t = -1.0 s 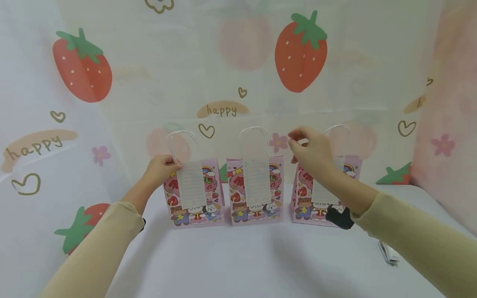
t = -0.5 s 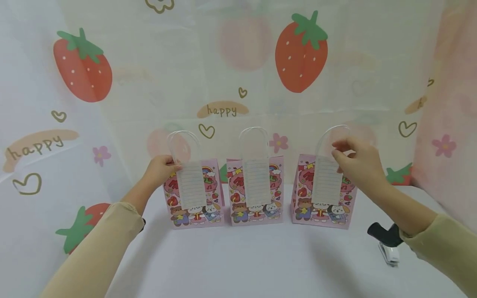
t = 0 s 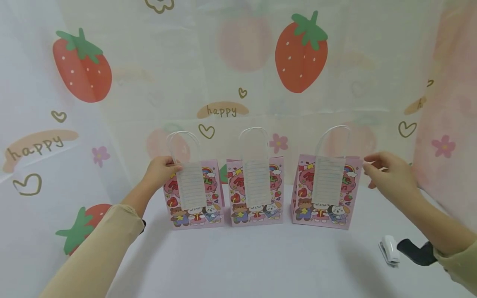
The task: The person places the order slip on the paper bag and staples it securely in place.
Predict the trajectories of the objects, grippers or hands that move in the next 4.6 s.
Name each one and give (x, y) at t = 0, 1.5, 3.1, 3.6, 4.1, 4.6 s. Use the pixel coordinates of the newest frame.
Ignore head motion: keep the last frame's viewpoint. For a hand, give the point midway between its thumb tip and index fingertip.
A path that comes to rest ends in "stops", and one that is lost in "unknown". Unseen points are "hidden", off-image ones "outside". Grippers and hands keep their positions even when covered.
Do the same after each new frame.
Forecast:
small white stapler: (390, 250) (390, 250) (387, 248) (387, 235) (382, 224) (373, 217)
right hand: (352, 161) (376, 219) (373, 237) (370, 228) (365, 218) (356, 209)

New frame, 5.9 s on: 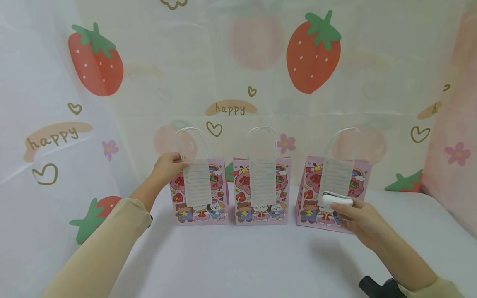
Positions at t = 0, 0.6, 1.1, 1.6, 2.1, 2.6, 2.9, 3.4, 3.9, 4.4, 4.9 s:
small white stapler: (336, 201) (326, 192) (312, 185) (291, 180) (273, 173) (257, 168) (245, 166) (229, 165) (216, 161) (201, 159) (197, 154)
right hand: (323, 196) (312, 182) (297, 179) (279, 176) (264, 170) (248, 166) (237, 166) (221, 166) (210, 162) (196, 160) (191, 159)

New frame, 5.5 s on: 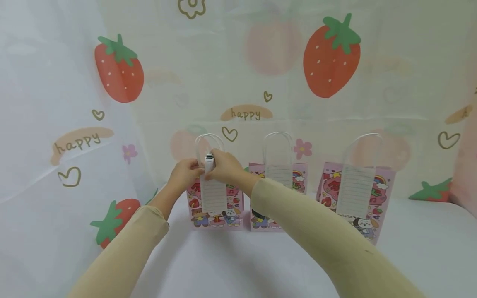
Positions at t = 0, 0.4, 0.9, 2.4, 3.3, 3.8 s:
small white stapler: (209, 163) (210, 163) (213, 164) (266, 144) (330, 160) (356, 174)
left hand: (203, 166) (204, 166) (204, 168) (195, 161) (187, 177) (186, 185)
right hand: (207, 168) (207, 168) (210, 169) (255, 148) (316, 159) (338, 171)

